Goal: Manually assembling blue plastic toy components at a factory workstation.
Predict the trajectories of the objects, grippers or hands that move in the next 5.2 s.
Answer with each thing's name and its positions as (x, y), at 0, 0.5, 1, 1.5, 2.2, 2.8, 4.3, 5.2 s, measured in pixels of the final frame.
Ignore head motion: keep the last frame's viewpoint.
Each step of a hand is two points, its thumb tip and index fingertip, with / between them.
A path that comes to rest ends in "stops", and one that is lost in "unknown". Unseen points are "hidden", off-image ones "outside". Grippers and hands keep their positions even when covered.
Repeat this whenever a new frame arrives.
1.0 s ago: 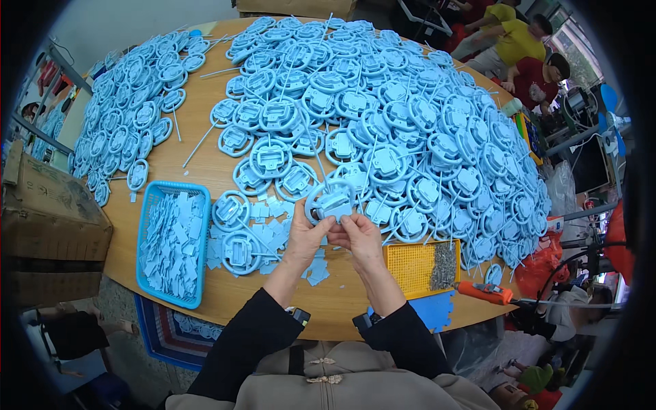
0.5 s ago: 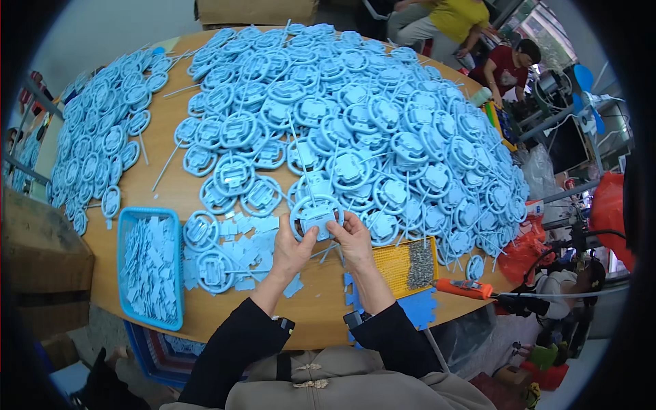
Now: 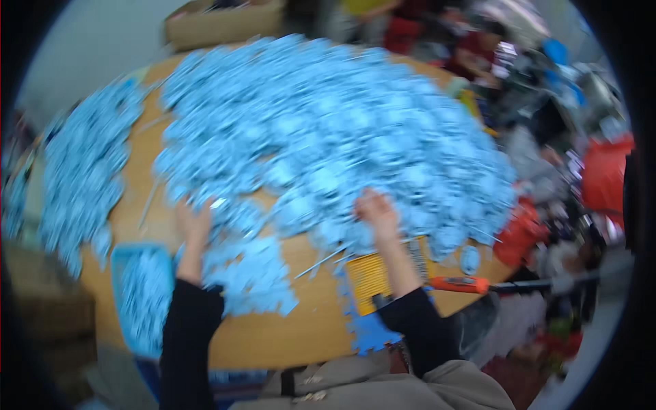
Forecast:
blue toy steering wheel with rod: (208, 208) (208, 252) (206, 283) (242, 223) (305, 226) (364, 202) (448, 139) hidden
small blue plastic cover plate: hidden hidden hidden (273, 228) (307, 231) (365, 204) (448, 140) hidden
left hand: (210, 202)/(185, 197) (203, 246)/(196, 238) (193, 282)/(192, 268) (239, 237)/(228, 221) (304, 238)/(292, 215) (368, 216)/(357, 193) (350, 192)/(337, 155) (228, 302)/(200, 284)
right hand: (365, 197)/(362, 195) (385, 197)/(374, 204) (257, 262)/(258, 247) (277, 234)/(277, 237) (315, 230)/(316, 216) (375, 207)/(375, 204) (448, 158)/(438, 157) (253, 266)/(250, 253)

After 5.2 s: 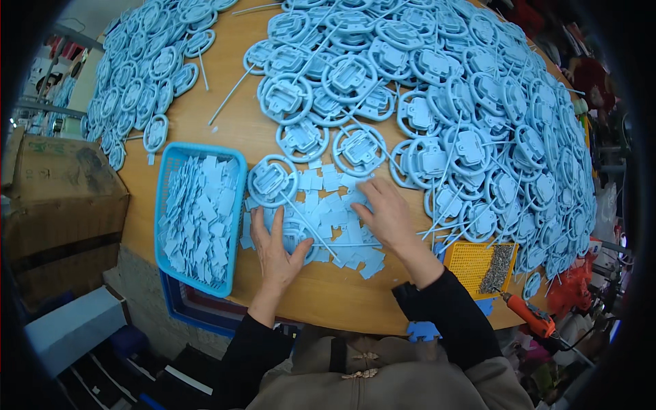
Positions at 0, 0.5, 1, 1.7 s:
blue toy steering wheel with rod: (291, 234) (308, 245) (373, 205) (387, 209)
small blue plastic cover plate: hidden (396, 189) (377, 225) (386, 218)
left hand: (305, 240)/(279, 210) (314, 257)/(298, 224) (370, 215)/(361, 191) (382, 218)/(375, 201)
right hand: (355, 209)/(358, 192) (404, 190)/(405, 182) (388, 229)/(387, 223) (404, 217)/(404, 204)

